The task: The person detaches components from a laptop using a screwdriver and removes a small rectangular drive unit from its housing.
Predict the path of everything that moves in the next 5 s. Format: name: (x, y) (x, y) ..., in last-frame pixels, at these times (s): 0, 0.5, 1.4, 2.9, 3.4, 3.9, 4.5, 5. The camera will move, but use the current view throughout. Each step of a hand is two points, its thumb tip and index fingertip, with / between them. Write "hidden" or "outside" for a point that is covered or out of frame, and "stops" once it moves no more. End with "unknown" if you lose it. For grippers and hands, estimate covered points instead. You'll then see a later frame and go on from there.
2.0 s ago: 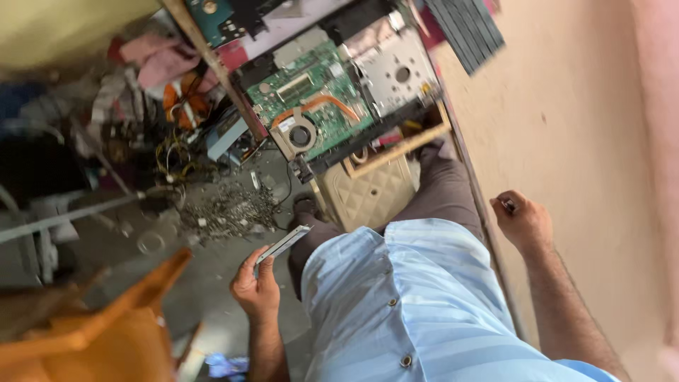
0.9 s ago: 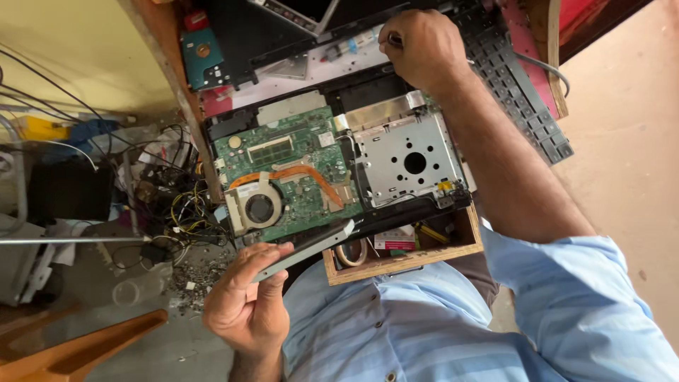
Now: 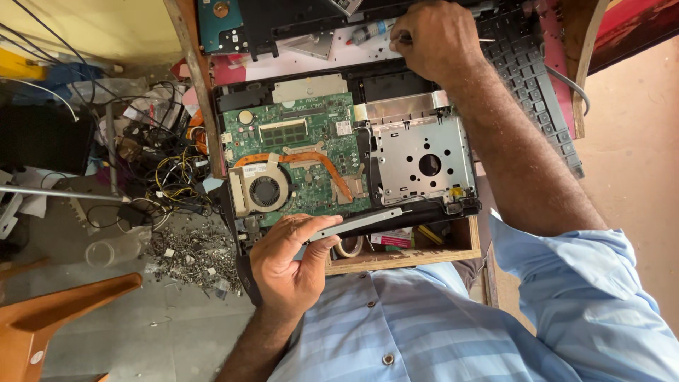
slim drive in metal bracket: (353, 224) (358, 231) (348, 241) (345, 240) (359, 235) (364, 236) stops
black-handled screwdriver: (405, 38) (430, 41) (399, 240) (393, 236) (433, 254) (414, 254) (411, 244) (361, 263)
left hand: (336, 231)/(330, 217) (340, 237)/(332, 226) (357, 245)/(345, 232) (353, 247)/(341, 235) (352, 243)/(333, 231) (350, 241)/(335, 232) (352, 240)/(337, 229) (357, 240)/(339, 228)
right hand: (397, 46)/(399, 38) (421, 48)/(419, 44) (363, 243)/(355, 234) (357, 242)/(351, 231) (425, 256)/(476, 235) (405, 243)/(445, 254) (410, 248)/(450, 248) (368, 274)/(398, 255)

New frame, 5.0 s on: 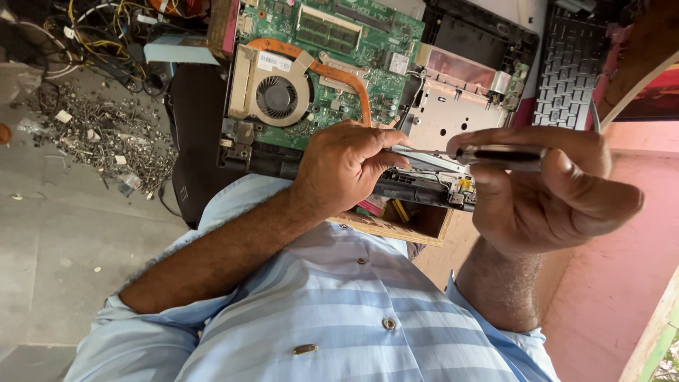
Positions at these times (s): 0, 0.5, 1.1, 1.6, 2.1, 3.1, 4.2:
slim drive in metal bracket: (424, 160) (427, 158) (422, 155) (431, 143) (425, 139) (434, 153) (441, 158)
black-handled screwdriver: (488, 155) (487, 152) (515, 156) (538, 155) (539, 147) (563, 168) (554, 172)
left hand: (407, 162)/(402, 140) (405, 158)/(402, 140) (421, 158)/(420, 137) (426, 146)/(430, 127) (428, 146)/(430, 126) (435, 159)/(437, 142) (441, 166)/(444, 145)
right hand: (482, 171)/(560, 149) (494, 168)/(550, 151) (496, 187)/(557, 167) (498, 190)/(568, 160) (515, 167)/(560, 152) (527, 190)/(599, 177) (519, 190)/(593, 180)

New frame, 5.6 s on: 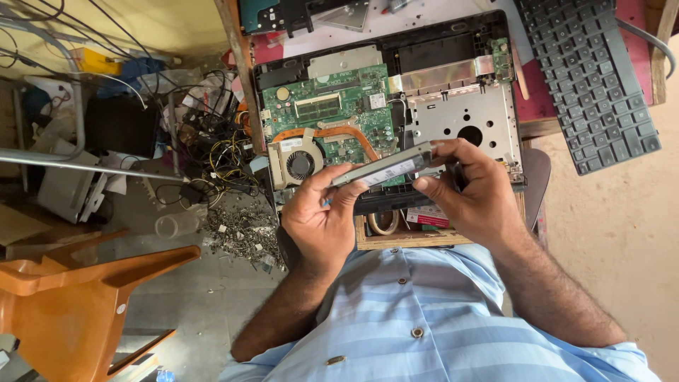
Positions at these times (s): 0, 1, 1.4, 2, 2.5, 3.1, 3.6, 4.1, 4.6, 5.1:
slim drive in metal bracket: (384, 169) (382, 187) (374, 189) (366, 195) (349, 192) (355, 195) (337, 208) (334, 217) stops
black-handled screwdriver: (458, 175) (445, 199) (442, 198) (506, 133) outside outside (378, 210) (378, 209) (378, 212) (368, 214)
left hand: (359, 182)/(345, 167) (357, 195)/(338, 162) (358, 196)/(351, 180) (337, 192)/(339, 185) (330, 199)/(322, 187) (334, 198)/(330, 187) (340, 204)/(333, 195) (342, 212)/(335, 204) (339, 214)/(332, 202) (334, 215)/(325, 203)
right hand: (418, 182)/(431, 159) (413, 197)/(414, 178) (415, 195)/(409, 178) (463, 124)/(463, 112) outside outside (342, 200)/(339, 193) (339, 213)/(335, 204) (342, 214)/(330, 205) (336, 211)/(328, 202)

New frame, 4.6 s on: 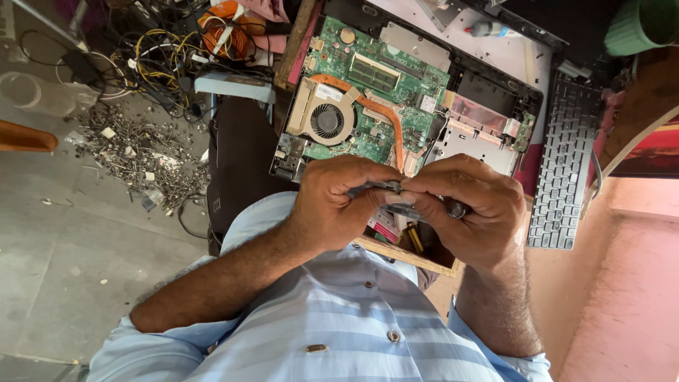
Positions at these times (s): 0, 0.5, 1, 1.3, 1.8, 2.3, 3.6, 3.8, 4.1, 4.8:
black-handled screwdriver: (455, 208) (450, 206) (456, 199) (457, 197) (464, 199) (446, 205) (448, 202) (448, 201) (446, 204) (442, 203)
right hand: (408, 193)/(410, 180) (407, 188)/(411, 176) (410, 185)/(413, 173) (412, 182)/(415, 172) (420, 179)/(426, 173) (404, 187)/(409, 179) (406, 183)/(408, 178) (406, 182)/(408, 178) (405, 180)/(409, 177) (399, 181)/(401, 172)

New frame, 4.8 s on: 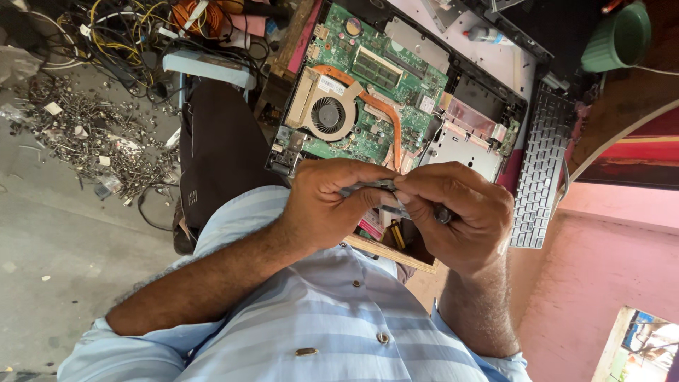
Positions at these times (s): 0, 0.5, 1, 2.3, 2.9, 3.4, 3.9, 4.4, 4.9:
slim drive in metal bracket: (384, 193) (381, 190) (386, 199) (409, 211) (408, 211) (407, 212) (406, 209) stops
black-handled screwdriver: (443, 214) (432, 227) (453, 219) (529, 226) (511, 214) (516, 214) (513, 209) (494, 214) (489, 210)
right hand: (400, 189)/(405, 180) (399, 190)/(406, 196) (404, 202)/(411, 192) (523, 221)/(579, 212) (533, 213)/(507, 180) (512, 203)/(586, 193) (510, 202)/(584, 191) (516, 227)/(530, 195) (515, 207)/(518, 176)

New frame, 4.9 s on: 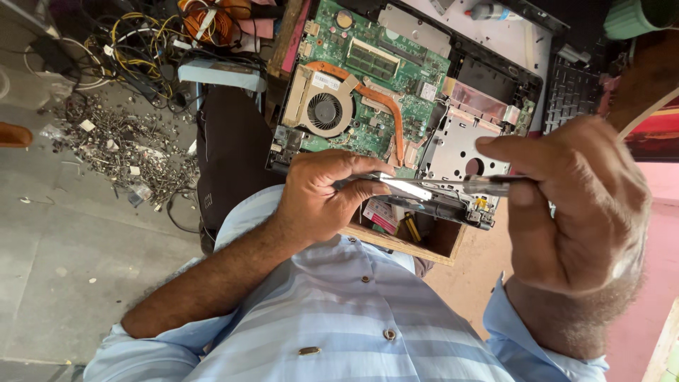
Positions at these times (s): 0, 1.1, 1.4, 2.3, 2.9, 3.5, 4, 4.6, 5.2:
slim drive in metal bracket: (398, 189) (406, 194) (407, 200) (371, 259) (373, 256) (367, 253) stops
black-handled screwdriver: (484, 186) (505, 196) (498, 200) (433, 222) (454, 193) (438, 215) (457, 193) (442, 203) (452, 197)
left hand: (384, 187)/(386, 169) (391, 190)/(397, 175) (390, 190)/(396, 176) (372, 242)/(382, 227) (371, 235)/(381, 223) (363, 232)/(371, 220) stops
right hand: (511, 180)/(516, 144) (501, 204)/(525, 129) (495, 210)/(501, 142) (466, 230)/(448, 208) (434, 214)/(453, 178) (437, 232)/(433, 200) (453, 215)/(500, 170) (442, 215)/(488, 188) (448, 218)/(496, 183)

